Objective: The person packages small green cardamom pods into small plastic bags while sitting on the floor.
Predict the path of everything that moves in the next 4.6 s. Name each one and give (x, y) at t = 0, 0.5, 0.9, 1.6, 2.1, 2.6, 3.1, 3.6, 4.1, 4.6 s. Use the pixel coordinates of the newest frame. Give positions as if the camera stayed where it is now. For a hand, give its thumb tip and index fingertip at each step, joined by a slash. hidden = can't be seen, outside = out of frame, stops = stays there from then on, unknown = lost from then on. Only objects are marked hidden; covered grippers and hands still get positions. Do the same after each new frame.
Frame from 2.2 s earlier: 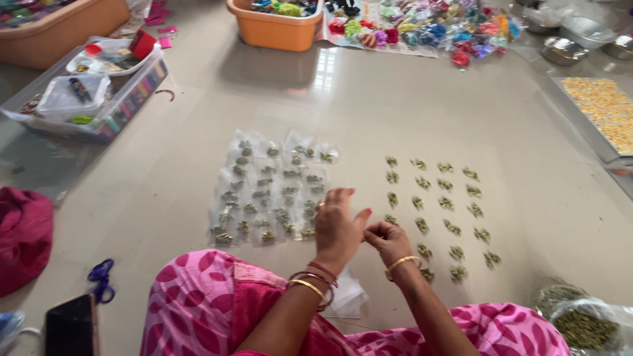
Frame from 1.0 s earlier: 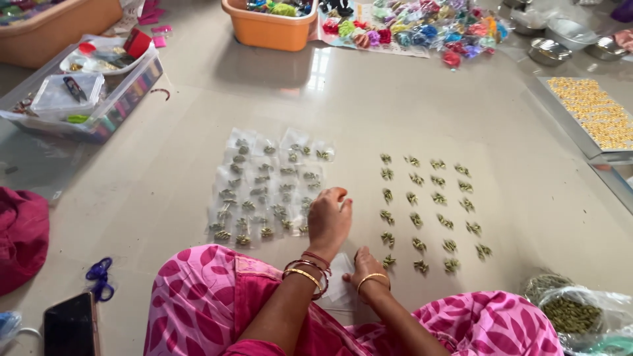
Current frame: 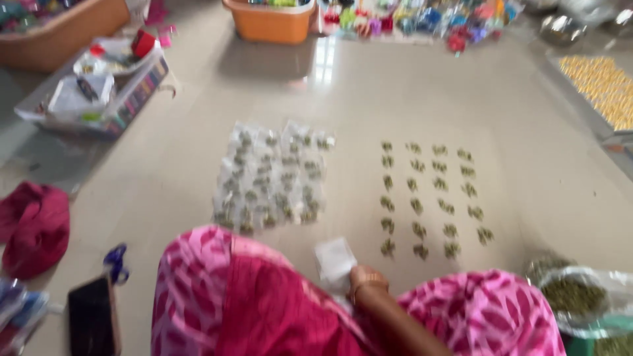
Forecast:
small clear plastic bag: (337, 258) (340, 257) (344, 251) (347, 245) (351, 220) (347, 231) (351, 224) (348, 228) (344, 238) (335, 253)
left hand: (401, 280)/(396, 276) (391, 346)/(386, 339) outside (346, 246)/(341, 235) (343, 224)/(338, 225) (349, 229)/(343, 232) (350, 217)/(343, 233) (349, 219)/(344, 232) (352, 222)/(338, 212) (330, 234)/(330, 234)
right hand: (352, 295)/(357, 285) (356, 291)/(364, 281) (365, 276)/(373, 278) (357, 244)/(362, 237) (360, 227)/(362, 232) (359, 233)/(359, 237) (360, 222)/(361, 237) (358, 224)/(359, 220) (342, 240)/(343, 235) (333, 250)/(341, 255)

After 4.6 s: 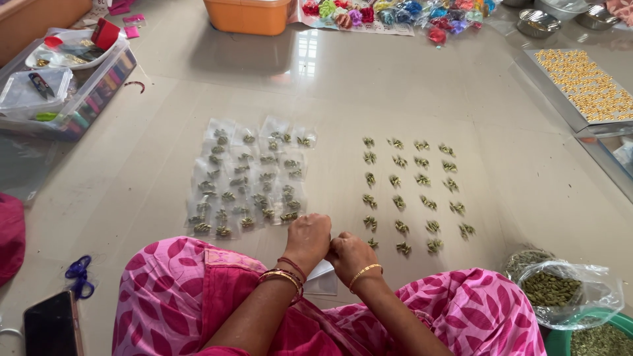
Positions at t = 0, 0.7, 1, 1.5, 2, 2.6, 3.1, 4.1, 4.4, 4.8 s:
small clear plastic bag: (327, 253) (323, 254) (320, 260) (322, 258) (327, 253) (325, 241) (246, 240) (238, 229) stops
small pile of green cardamom pods: (373, 243) (371, 245) (371, 243) (334, 238) (338, 240) (328, 246) (245, 242) (238, 229) stops
small empty clear plastic bag: (320, 270) (320, 270) (320, 270) (320, 270) (320, 270) (320, 270) (320, 270) (331, 244) (341, 228) (344, 239)
left hand: (322, 233)/(321, 233) (320, 230)/(318, 231) (319, 231)/(318, 231) (325, 237)/(322, 235) (327, 234)/(325, 233) (337, 222)/(326, 222) (330, 192)/(322, 191) (323, 200)/(317, 203) (345, 214)/(333, 224) (347, 221)/(344, 223)
right hand: (325, 251)/(333, 255) (363, 251)/(364, 247) (367, 246)/(368, 246) (339, 234)/(338, 229) (341, 237)/(341, 232) (347, 231)/(348, 232) (256, 229)/(259, 230) (344, 241)/(355, 224) (359, 227)/(363, 215) (360, 219)/(360, 224)

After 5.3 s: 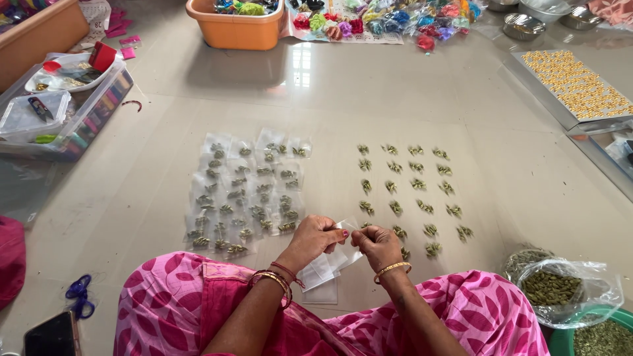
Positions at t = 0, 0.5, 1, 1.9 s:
small empty clear plastic bag: (344, 248) (341, 256) (339, 260) (338, 254)
right hand: (354, 232)/(353, 241) (351, 233)/(351, 241) (346, 246)/(349, 248) (346, 239)/(349, 243)

